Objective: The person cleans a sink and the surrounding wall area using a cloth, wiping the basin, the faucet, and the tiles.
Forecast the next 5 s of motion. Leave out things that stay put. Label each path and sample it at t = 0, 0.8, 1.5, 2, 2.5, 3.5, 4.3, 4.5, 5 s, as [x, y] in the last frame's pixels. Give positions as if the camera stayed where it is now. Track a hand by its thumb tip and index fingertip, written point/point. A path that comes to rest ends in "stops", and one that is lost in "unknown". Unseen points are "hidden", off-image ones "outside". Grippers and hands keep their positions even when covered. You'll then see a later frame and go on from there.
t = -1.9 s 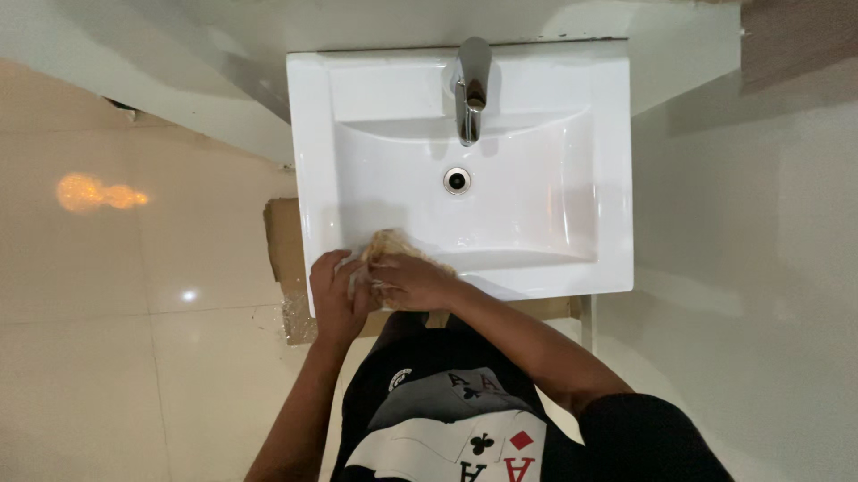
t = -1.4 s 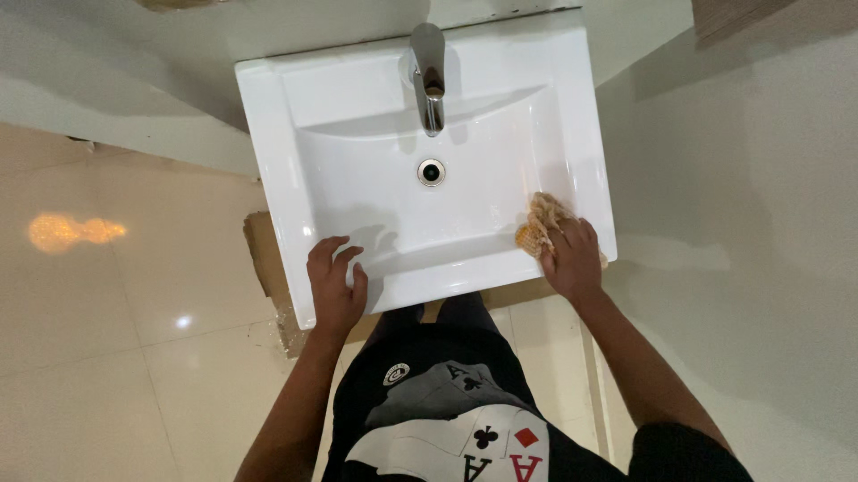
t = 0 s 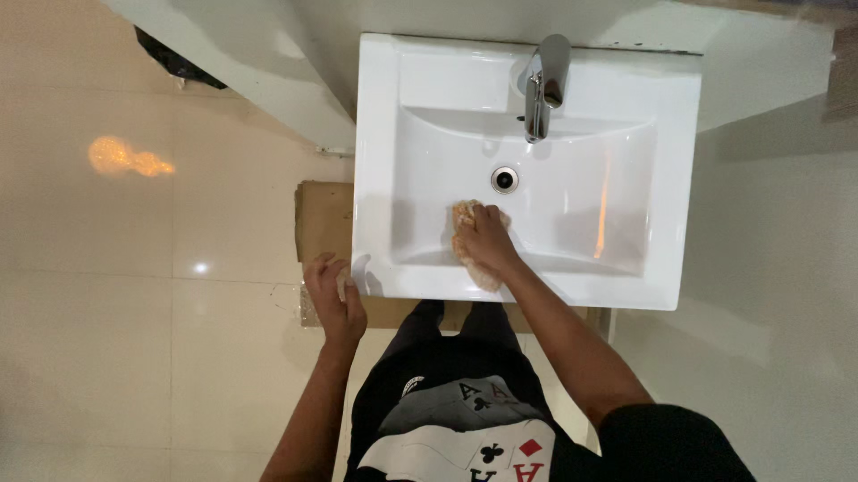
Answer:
orange and white checked cloth: [472, 241] [340, 245] [415, 167] [393, 260] [570, 184] [406, 125] [361, 46] [347, 62] [350, 215]
left hand: [348, 280]/[347, 260] [339, 274]/[341, 255] [343, 276]/[338, 254] [345, 259]/[344, 240] [371, 253]/[371, 235] [376, 257]/[364, 235] [375, 256]/[363, 233] [373, 257]/[359, 234] [360, 258]/[354, 236]
right hand: [470, 223]/[473, 210] [349, 288]/[336, 273] [390, 186]/[403, 155] [397, 315]/[381, 313] [564, 184]/[581, 161] [420, 155]/[405, 130] [340, 84]/[326, 53] [343, 113]/[325, 88] [356, 276]/[340, 253]

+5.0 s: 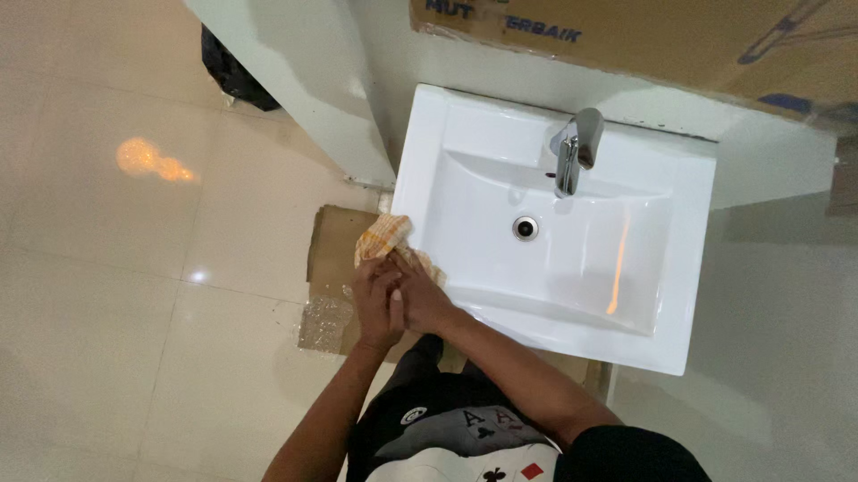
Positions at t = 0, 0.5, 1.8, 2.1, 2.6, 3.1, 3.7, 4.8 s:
orange and white checked cloth: [390, 248] [406, 285] [669, 336] [688, 300] [716, 211] [635, 167] [675, 169] [678, 295]
left hand: [396, 291]/[395, 270] [416, 314]/[416, 294] [468, 297]/[466, 280] [467, 297]/[463, 280] [470, 300]/[464, 288] [475, 300]/[467, 289] [474, 299]/[465, 289] [463, 295]/[457, 290]
right hand: [386, 307]/[373, 282] [408, 339]/[401, 317] [638, 348]/[659, 328] [658, 319]/[676, 294] [687, 233]/[709, 204] [612, 188]/[622, 159] [646, 193]/[664, 166] [651, 322]/[673, 295]

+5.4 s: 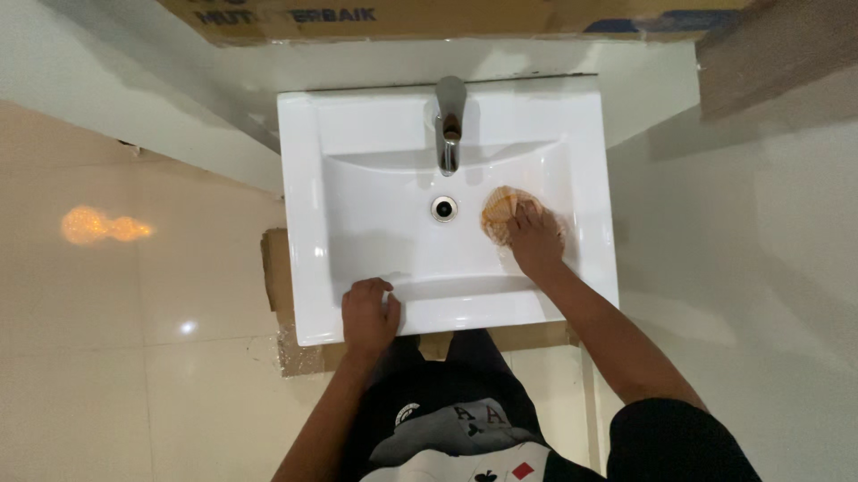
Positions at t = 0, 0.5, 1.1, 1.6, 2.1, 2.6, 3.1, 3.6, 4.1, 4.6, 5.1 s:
orange and white checked cloth: [511, 216] [376, 242] [460, 179] [560, 178] [509, 248] [381, 229] [374, 221] [463, 232] [494, 194] [382, 285] [517, 187]
left hand: [390, 295]/[387, 288] [385, 304]/[386, 292] [390, 301]/[391, 289] [397, 296]/[397, 284] [398, 300]/[399, 290] [390, 305]/[391, 293] [402, 292]/[406, 279] [477, 367]/[520, 350] [409, 345]/[445, 298] [373, 336]/[407, 281] [427, 328]/[462, 274]
right hand: [512, 239]/[514, 217] [370, 264]/[369, 249] [466, 197]/[461, 175] [562, 197]/[562, 179] [506, 256]/[510, 249] [381, 232]/[376, 225] [384, 247]/[368, 216] [463, 255]/[452, 240] [483, 203]/[479, 174] [402, 299]/[389, 296] [511, 207]/[506, 180]

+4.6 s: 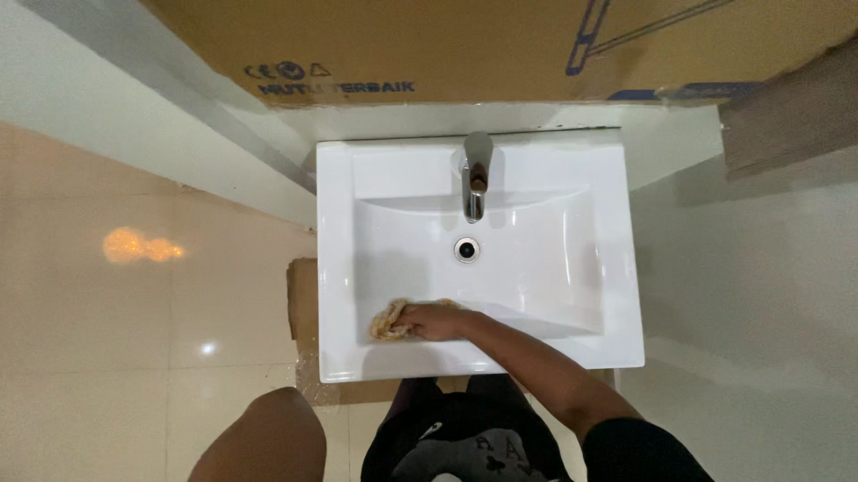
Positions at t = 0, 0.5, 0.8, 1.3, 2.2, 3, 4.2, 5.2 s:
orange and white checked cloth: [394, 321] [530, 231] [449, 250] [433, 242] [523, 296] [443, 332] [350, 245] [435, 164]
left hand: [382, 398]/[415, 347] [433, 389]/[468, 338] [414, 311]/[419, 286] [426, 328]/[424, 313] [398, 331]/[398, 319] [447, 313]/[443, 313] [376, 260]/[375, 243] [460, 181]/[448, 152]
right hand: [412, 336]/[401, 332] [523, 249]/[520, 223] [445, 278]/[434, 254] [447, 263]/[432, 242] [533, 316]/[523, 296] [454, 337]/[440, 331] [530, 289]/[516, 276] [539, 318]/[527, 302]

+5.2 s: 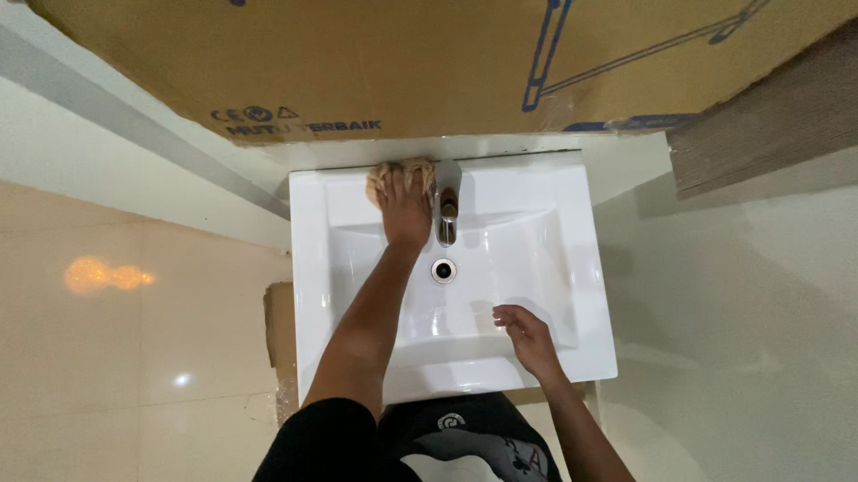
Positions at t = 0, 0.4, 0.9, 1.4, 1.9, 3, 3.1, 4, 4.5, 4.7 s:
orange and white checked cloth: [399, 181] [384, 186] [309, 199] [395, 193] [319, 232] [463, 353] [484, 348] [386, 361] [532, 340] [568, 330]
left hand: [425, 196]/[411, 168] [407, 203]/[400, 175] [325, 203]/[292, 189] [424, 220]/[410, 192] [341, 264]/[325, 229] [475, 390]/[475, 351] [492, 393]/[503, 359] [388, 405]/[387, 367] [518, 366]/[531, 344] [544, 366]/[560, 342]
right hand: [510, 326]/[497, 311] [503, 321]/[490, 308] [495, 319]/[481, 308] [491, 323]/[478, 310] [456, 330]/[456, 318] [501, 321]/[491, 308] [511, 322]/[500, 311] [393, 400]/[385, 362] [529, 355]/[531, 333] [566, 357]/[568, 332]

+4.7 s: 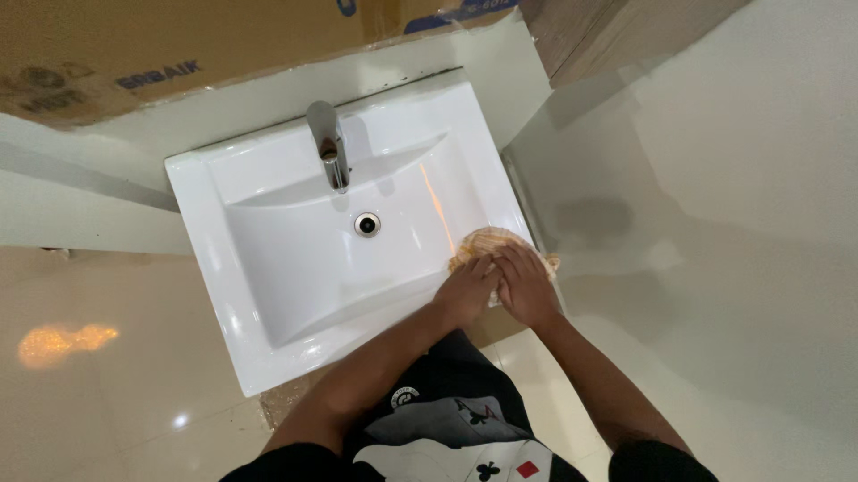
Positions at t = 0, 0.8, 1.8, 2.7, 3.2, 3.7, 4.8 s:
orange and white checked cloth: [499, 256] [477, 202] [403, 117] [416, 125] [315, 129] [333, 127] [383, 154]
left hand: [484, 297]/[496, 271] [461, 262]/[466, 241] [405, 286]/[393, 277] [403, 292]/[393, 283] [397, 290]/[392, 286] [394, 296]/[392, 291] [347, 319]/[348, 304]
right hand: [501, 281]/[498, 257] [480, 223]/[488, 180] [392, 129]/[413, 91] [420, 118]/[414, 110] [307, 127]/[309, 133] [320, 154]/[306, 121] [386, 149]/[387, 129]

